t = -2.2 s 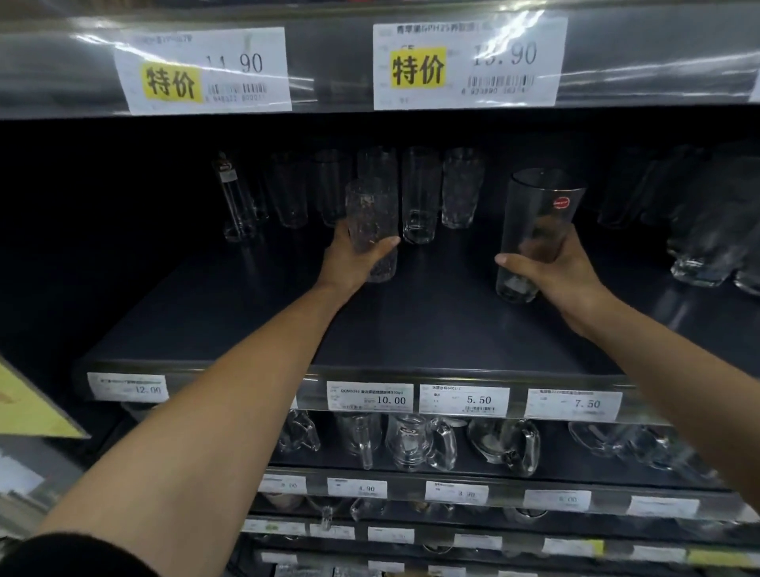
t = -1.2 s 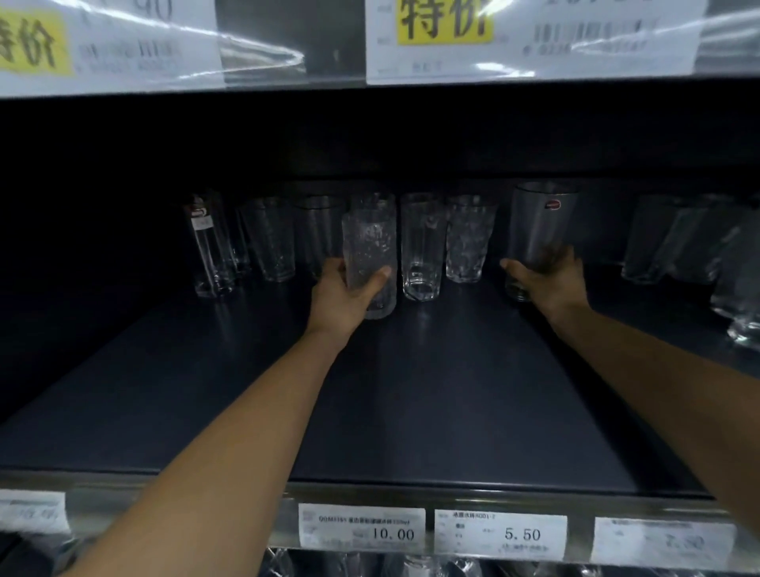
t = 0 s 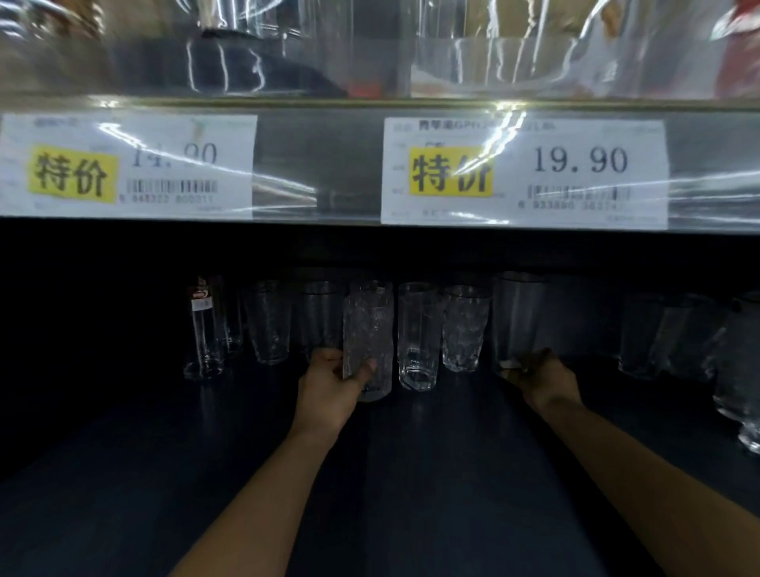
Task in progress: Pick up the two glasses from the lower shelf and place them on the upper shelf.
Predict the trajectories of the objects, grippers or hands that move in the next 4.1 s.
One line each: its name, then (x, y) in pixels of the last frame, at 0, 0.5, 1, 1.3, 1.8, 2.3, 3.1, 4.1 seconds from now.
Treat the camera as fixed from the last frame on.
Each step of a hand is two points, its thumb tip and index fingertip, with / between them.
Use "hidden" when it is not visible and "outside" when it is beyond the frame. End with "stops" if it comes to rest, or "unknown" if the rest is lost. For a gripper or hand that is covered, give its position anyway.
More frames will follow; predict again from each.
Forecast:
left hand: (372, 357)/(348, 350) (367, 357)/(354, 346) (364, 357)/(357, 355) (364, 356)/(354, 354) (365, 355)/(351, 352) (365, 357)/(352, 354) (370, 448)/(373, 425) unknown
right hand: (499, 370)/(525, 364) (499, 364)/(519, 361) (499, 363)/(523, 364) (499, 362)/(525, 363) (507, 364)/(528, 366) (502, 363)/(528, 366) (566, 453)/(564, 450) unknown

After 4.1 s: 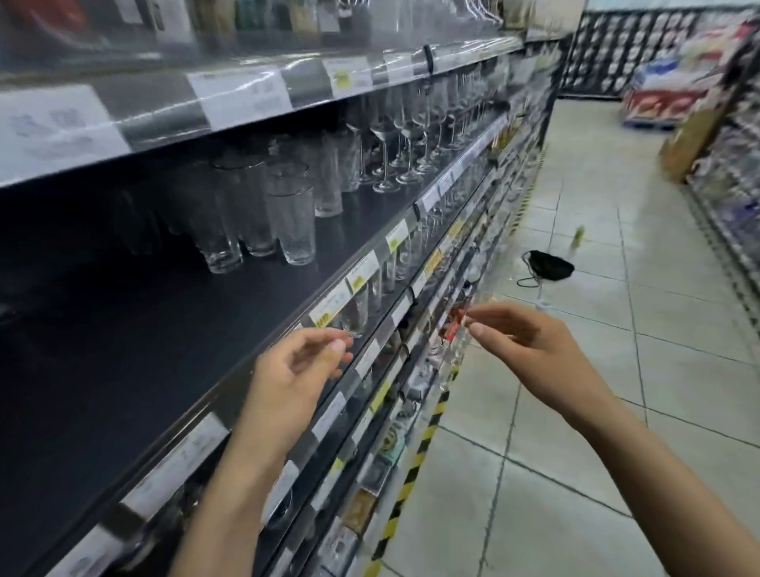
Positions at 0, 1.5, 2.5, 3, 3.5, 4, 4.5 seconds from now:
tapered gold-rimmed glass: (292, 219) (288, 217) (443, 287) (528, 522) outside outside outside
bark-textured glass tumbler: hidden (323, 176) (397, 211) (386, 331) (190, 493) outside outside
left hand: (338, 344)/(348, 336) (316, 225)/(277, 220) (441, 246)/(403, 303) (524, 458)/outside unknown
right hand: (470, 327)/(464, 315) (315, 190)/(318, 181) (416, 203)/(373, 227) (408, 328)/(355, 360) (192, 505)/(93, 534) outside outside

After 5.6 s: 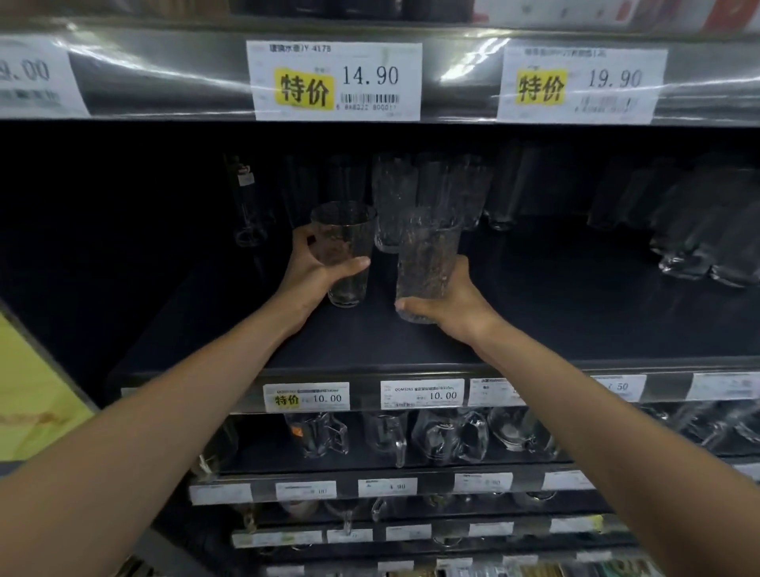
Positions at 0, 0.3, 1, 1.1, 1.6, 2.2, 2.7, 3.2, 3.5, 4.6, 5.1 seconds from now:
tapered gold-rimmed glass: (344, 252) (340, 237) (345, 217) (344, 216) (343, 211) (346, 210) (346, 211) (341, 209) (341, 209) hidden hidden
bark-textured glass tumbler: (426, 267) (417, 246) (401, 231) (401, 231) (404, 229) (399, 228) stops
left hand: (364, 265)/(326, 231) (360, 243)/(326, 219) (361, 220)/(337, 201) (360, 218)/(335, 199) (354, 214)/(328, 202) (355, 214)/(333, 201) (354, 217)/(330, 204) (327, 255)/(328, 246) (325, 281)/(335, 278) outside outside
right hand: (397, 300)/(435, 258) (391, 284)/(427, 249) (376, 267)/(406, 237) (374, 268)/(401, 236) (385, 265)/(411, 234) (387, 264)/(406, 231) (385, 263)/(406, 232) (399, 284)/(424, 243) (430, 316)/(433, 292) outside outside

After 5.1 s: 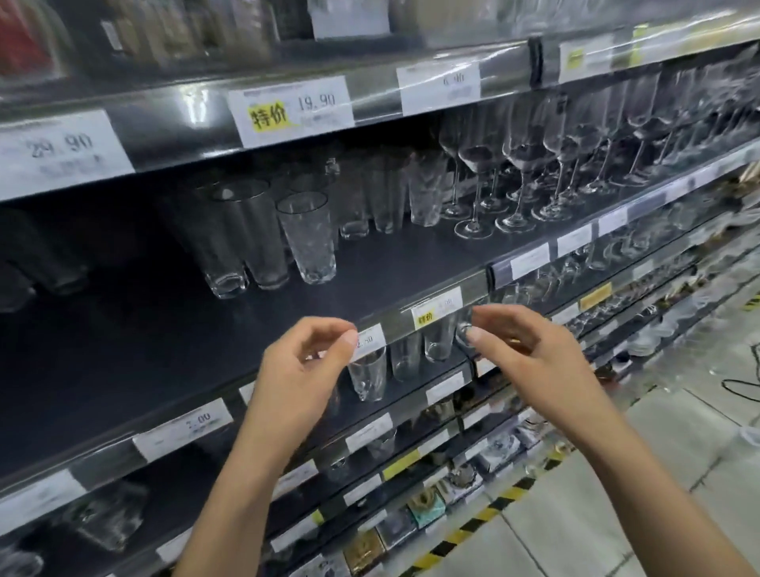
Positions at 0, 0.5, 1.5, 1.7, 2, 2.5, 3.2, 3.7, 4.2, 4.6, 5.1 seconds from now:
dimpled gold-rimmed glass: (309, 237) (309, 237) (311, 235) (315, 238) (332, 241) (354, 241) (249, 495) outside hidden outside outside
dimpled gold-rimmed glass: (426, 188) (426, 188) (429, 183) (430, 189) (433, 203) (436, 205) (312, 352) outside outside outside outside
left hand: (352, 334)/(358, 331) (358, 261)/(315, 257) (336, 239)/(300, 245) (342, 243)/(303, 243) (362, 250)/(319, 237) (378, 224)/(341, 226) (261, 442)/(234, 442) unknown
right hand: (468, 332)/(467, 309) (433, 216)/(446, 207) (416, 196)/(431, 186) (416, 202)/(428, 198) (424, 222)/(432, 206) (417, 210)/(410, 197) (319, 360)/(238, 362) outside outside outside outside

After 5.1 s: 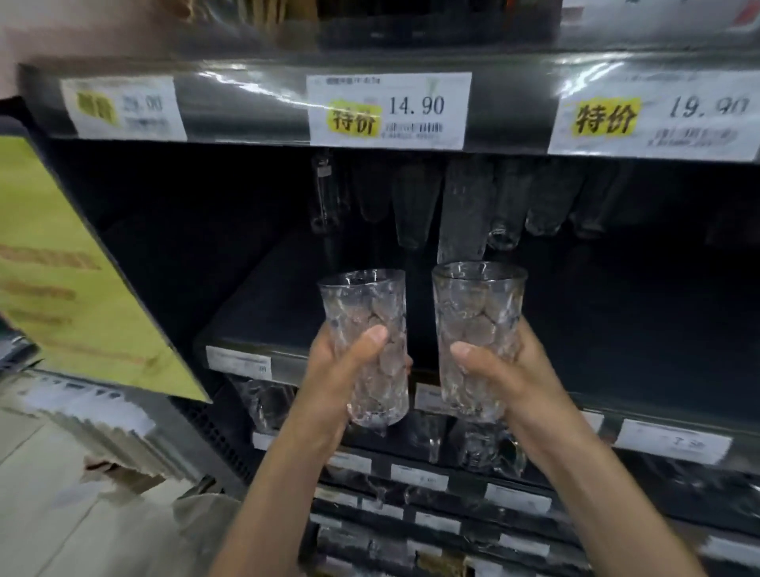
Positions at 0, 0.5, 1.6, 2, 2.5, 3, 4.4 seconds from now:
dimpled gold-rimmed glass: (368, 347) (319, 339) (579, 327) (576, 333) (551, 330) (553, 326) (566, 235)
dimpled gold-rimmed glass: (477, 341) (405, 345) (718, 345) (707, 348) (691, 348) (675, 339) (676, 251)
left hand: (394, 337)/(375, 316) (327, 325)/(347, 310) (611, 288)/(552, 264) (627, 298)/(527, 269) (567, 300)/(536, 282) (589, 305)/(548, 279) (588, 246)/(549, 229)
right hand: (448, 349)/(465, 291) (380, 354)/(409, 307) (713, 334)/(709, 291) (701, 344)/(687, 293) (660, 346)/(659, 308) (634, 346)/(653, 300) (633, 286)/(674, 254)

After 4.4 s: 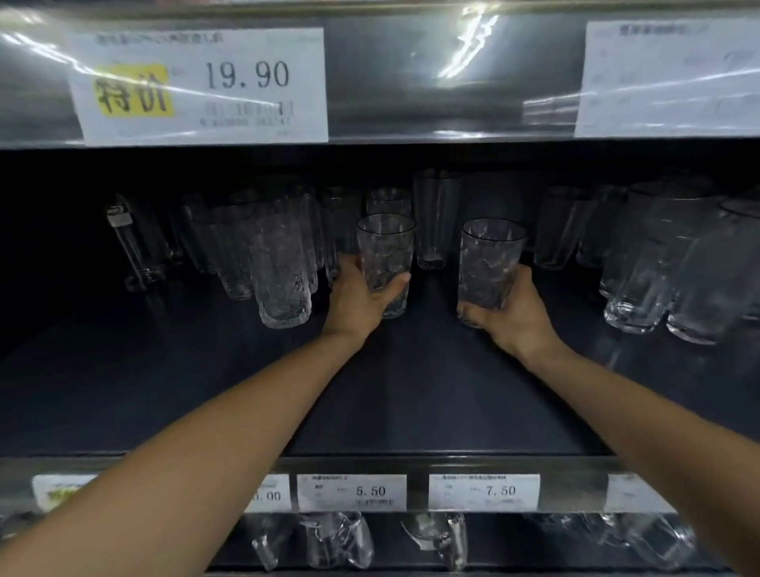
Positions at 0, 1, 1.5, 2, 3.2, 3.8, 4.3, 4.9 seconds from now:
tall clear glass with red sticker: (435, 219) (435, 219) (435, 219) (435, 219) (435, 219) (435, 219) (437, 215) (448, 232)
dimpled gold-rimmed glass: (386, 265) (386, 252) stops
dimpled gold-rimmed glass: (487, 271) (478, 255) (484, 254) (488, 239) (479, 226) stops
left hand: (407, 275)/(371, 261) (403, 258)/(366, 252) (395, 258)/(376, 257) (394, 257)/(379, 257) (394, 261)/(385, 255) stops
right hand: (458, 311)/(490, 274) (454, 286)/(487, 255) (462, 285)/(491, 255) (472, 267)/(504, 247) (475, 252)/(486, 242) (439, 249)/(456, 240) (419, 245)/(441, 244) (432, 270)/(449, 270)

